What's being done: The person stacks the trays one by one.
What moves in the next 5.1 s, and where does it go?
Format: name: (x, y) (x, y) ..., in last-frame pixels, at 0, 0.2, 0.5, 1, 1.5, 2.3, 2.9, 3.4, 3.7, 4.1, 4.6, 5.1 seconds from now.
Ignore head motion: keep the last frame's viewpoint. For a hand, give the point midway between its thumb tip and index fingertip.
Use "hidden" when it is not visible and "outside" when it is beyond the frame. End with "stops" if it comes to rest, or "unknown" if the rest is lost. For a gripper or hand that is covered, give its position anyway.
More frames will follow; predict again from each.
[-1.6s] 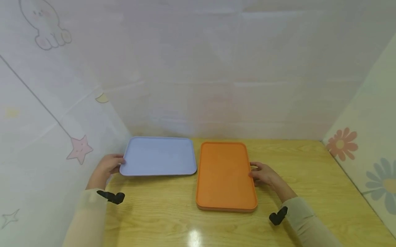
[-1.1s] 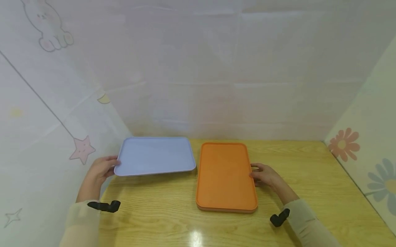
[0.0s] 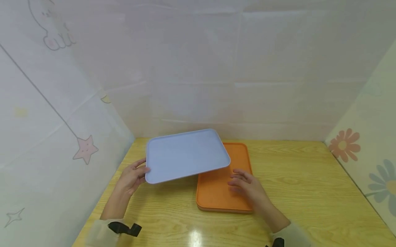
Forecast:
light blue tray: (186, 155) (195, 156) (205, 157) (213, 157) (220, 155) (220, 166) (220, 177) (223, 173) (225, 172) (226, 171) (226, 171) hidden
left hand: (143, 164) (151, 165) (162, 165) (174, 168) (184, 174) (174, 159) (189, 163) (192, 164) (193, 164) stops
right hand: (229, 175) (226, 175) (225, 175) (228, 171) (235, 167) (243, 168) (243, 168) (245, 163) stops

